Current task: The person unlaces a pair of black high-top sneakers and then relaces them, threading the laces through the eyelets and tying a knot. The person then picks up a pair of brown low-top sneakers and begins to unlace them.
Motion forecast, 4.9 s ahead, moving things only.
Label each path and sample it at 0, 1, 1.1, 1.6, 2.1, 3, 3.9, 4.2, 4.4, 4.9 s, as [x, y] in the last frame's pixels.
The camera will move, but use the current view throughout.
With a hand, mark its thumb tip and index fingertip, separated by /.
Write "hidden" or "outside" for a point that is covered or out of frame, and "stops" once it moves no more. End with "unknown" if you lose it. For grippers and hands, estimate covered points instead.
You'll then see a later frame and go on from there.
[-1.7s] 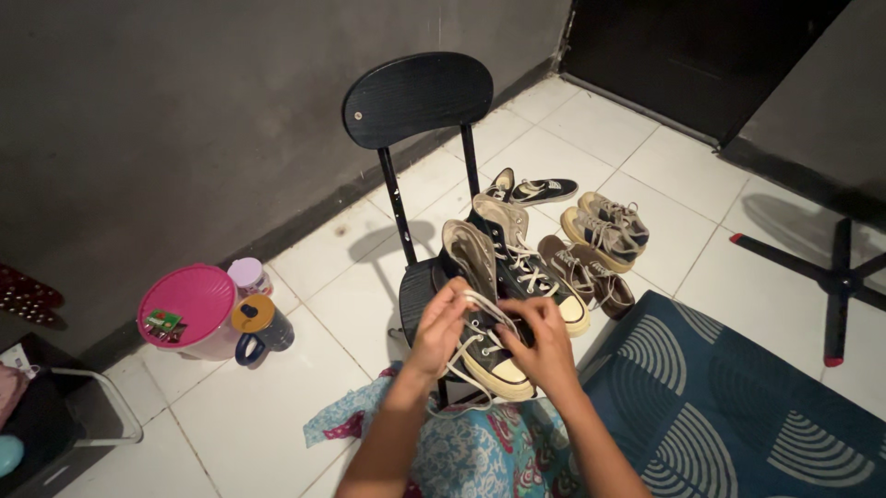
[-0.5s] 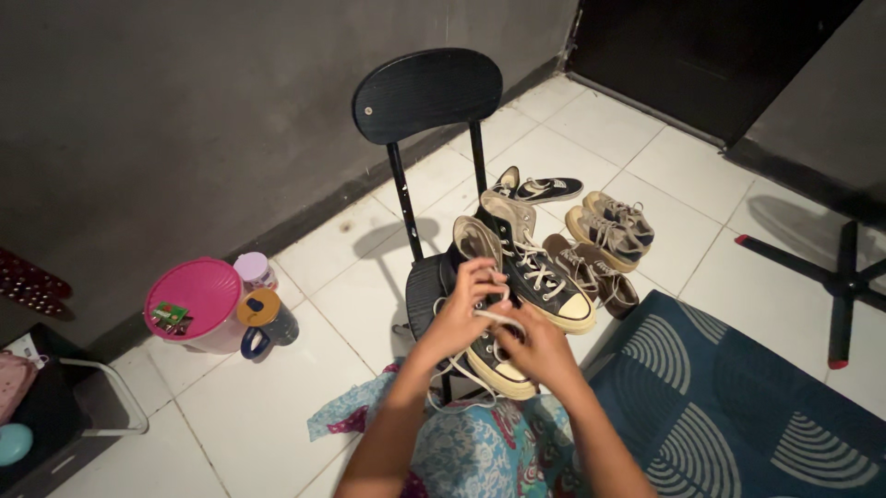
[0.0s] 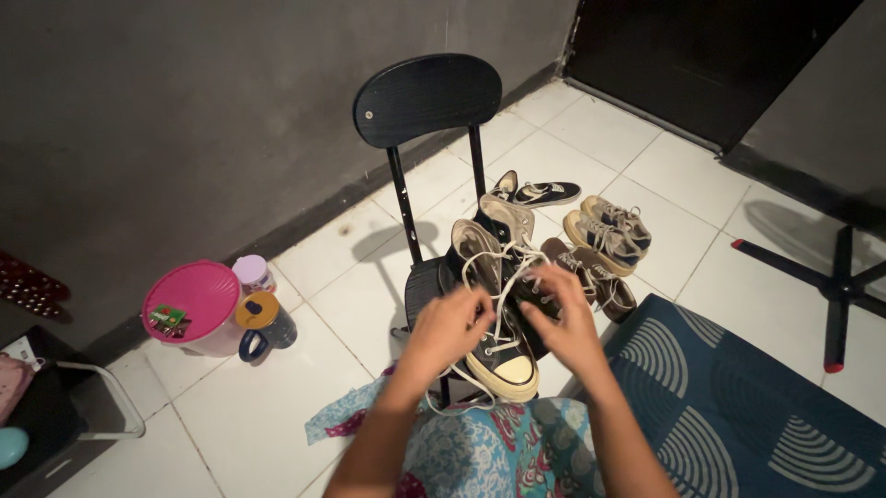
white shoelace: [496, 304] [497, 318] [500, 317] [515, 317] [520, 311] [526, 325] [529, 329] [538, 306] [548, 304] [533, 317]
left hand: [492, 316]/[485, 308] [495, 312]/[485, 311] [500, 310]/[490, 308] [501, 336]/[497, 323] [521, 302]/[522, 296] [524, 305]/[520, 277] [517, 300]/[496, 296] [517, 353]/[500, 343] [505, 356]/[497, 340] [516, 329]/[507, 328]
right hand: [524, 308]/[535, 274] [503, 329]/[512, 311] [498, 336]/[508, 313] [545, 303]/[537, 302] [507, 321]/[507, 311] [520, 315]/[511, 312] [541, 307]/[528, 312] [531, 300]/[533, 281] [547, 331]/[538, 283] [593, 331]/[580, 300]

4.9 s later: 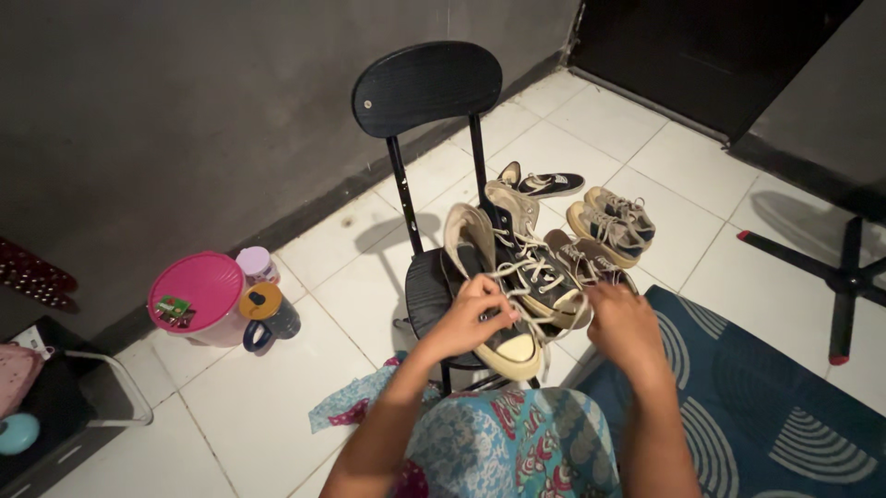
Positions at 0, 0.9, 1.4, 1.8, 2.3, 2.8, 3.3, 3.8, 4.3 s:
white shoelace: [534, 307] [540, 312] [570, 327] [533, 281] [560, 306] [613, 321] [589, 333] [550, 316] [596, 306]
left hand: [517, 319]/[507, 318] [529, 303]/[526, 272] [529, 335]/[530, 317] [519, 292]/[525, 286] [542, 333]/[539, 286] [519, 310]/[535, 304] [576, 329]/[600, 312] [551, 359]/[556, 308] [603, 322]/[596, 304]
right hand: [594, 321]/[581, 290] [524, 311]/[520, 302] [626, 318]/[591, 330] [525, 309]/[532, 280] [542, 307]/[536, 315] [612, 308]/[597, 327] [524, 323]/[527, 303] [537, 341]/[528, 321] [587, 353]/[589, 313]

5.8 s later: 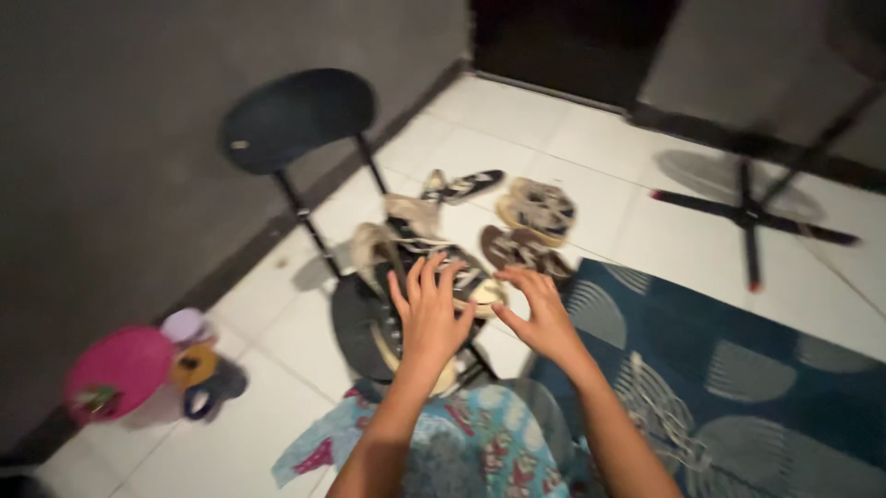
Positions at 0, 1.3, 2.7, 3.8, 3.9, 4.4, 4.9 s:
black high-top sneaker: [440, 260] [432, 315] [431, 320] [433, 311] stops
white shoelace: [448, 263] [432, 308] [461, 287] [433, 301] [433, 304] [439, 311] [440, 309]
left hand: [473, 303]/[459, 267] [403, 289]/[388, 288] [435, 284]/[423, 279] [421, 298]/[417, 296] [419, 304]/[414, 305] [427, 259]/[414, 259] [416, 275]/[404, 276]
right hand: [496, 308]/[502, 274] [446, 285]/[449, 271] [491, 235]/[489, 233] [451, 283]/[455, 271] [451, 282]/[453, 269] [437, 281]/[443, 275] [431, 287]/[435, 281]

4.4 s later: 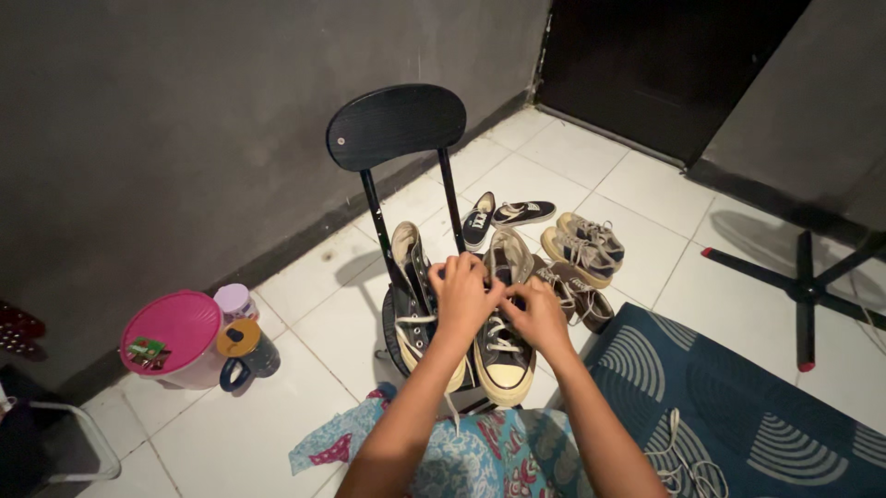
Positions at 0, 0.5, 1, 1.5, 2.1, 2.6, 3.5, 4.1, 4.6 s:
left hand: [497, 277]/[484, 275] [484, 290]/[472, 289] [482, 288]/[471, 284] [483, 290]/[473, 287] [484, 290]/[472, 291] [486, 291]/[472, 294] [503, 322]/[495, 314] [494, 302]/[500, 318] [510, 322]/[503, 321]
right hand: [501, 300]/[507, 296] [495, 305]/[499, 300] [538, 294]/[538, 303] [494, 307]/[499, 305] [500, 292]/[506, 293] [513, 299]/[514, 295] [512, 311]/[526, 295] [518, 309]/[527, 303] [511, 318]/[519, 314]

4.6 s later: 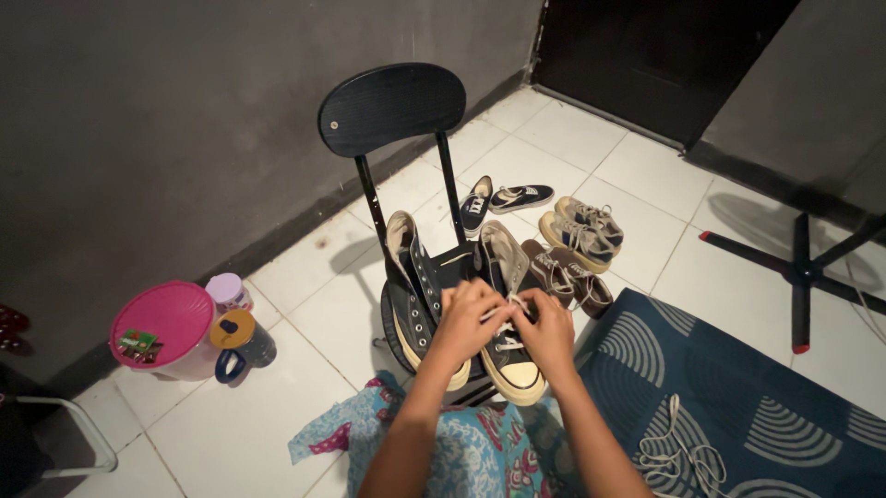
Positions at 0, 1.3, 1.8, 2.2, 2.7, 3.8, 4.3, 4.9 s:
white shoelace: [509, 320] [500, 315] [503, 326] [512, 316] [513, 316] [537, 312] [555, 313] [517, 325]
left hand: [512, 310]/[505, 308] [470, 286]/[463, 291] [504, 302]/[490, 287] [497, 306]/[496, 291] [506, 306]/[505, 301] [527, 308]/[537, 296] [518, 305]/[506, 295] [493, 303]/[497, 311]
right hand: [512, 305]/[520, 300] [517, 302]/[526, 304] [506, 314]/[505, 303] [544, 303]/[534, 307] [542, 305]/[520, 304] [507, 312]/[503, 305] [611, 279]/[598, 271] [545, 333]/[525, 300]

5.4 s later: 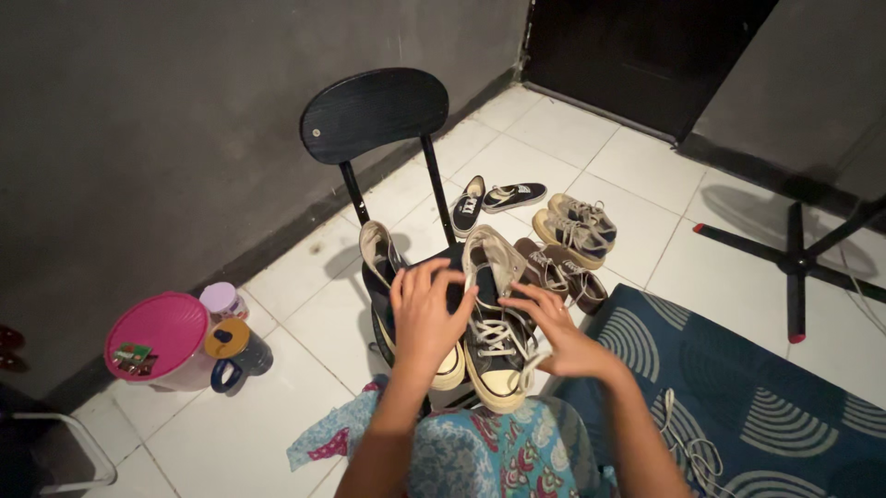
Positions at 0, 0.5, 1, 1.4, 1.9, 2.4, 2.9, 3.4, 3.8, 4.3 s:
white shoelace: [501, 332] [499, 327] [480, 333] [485, 349] [489, 347] [495, 348] [505, 332] [502, 333] [506, 315] [499, 303]
left hand: [471, 292]/[459, 283] [497, 310]/[494, 299] [445, 275]/[448, 277] [490, 312]/[470, 327] [495, 315]/[474, 315] [499, 315]/[476, 312] [498, 316]/[478, 307] [499, 311]/[476, 308] [499, 321]/[493, 317] [490, 305]/[490, 285]
right hand: [536, 371]/[503, 303] [503, 314]/[523, 313] [509, 314]/[517, 312] [491, 332]/[494, 323] [502, 327]/[502, 334] [499, 327]/[506, 331] [511, 304]/[514, 303] [504, 322]/[507, 318] [533, 277]/[525, 283] [512, 299]/[500, 289]

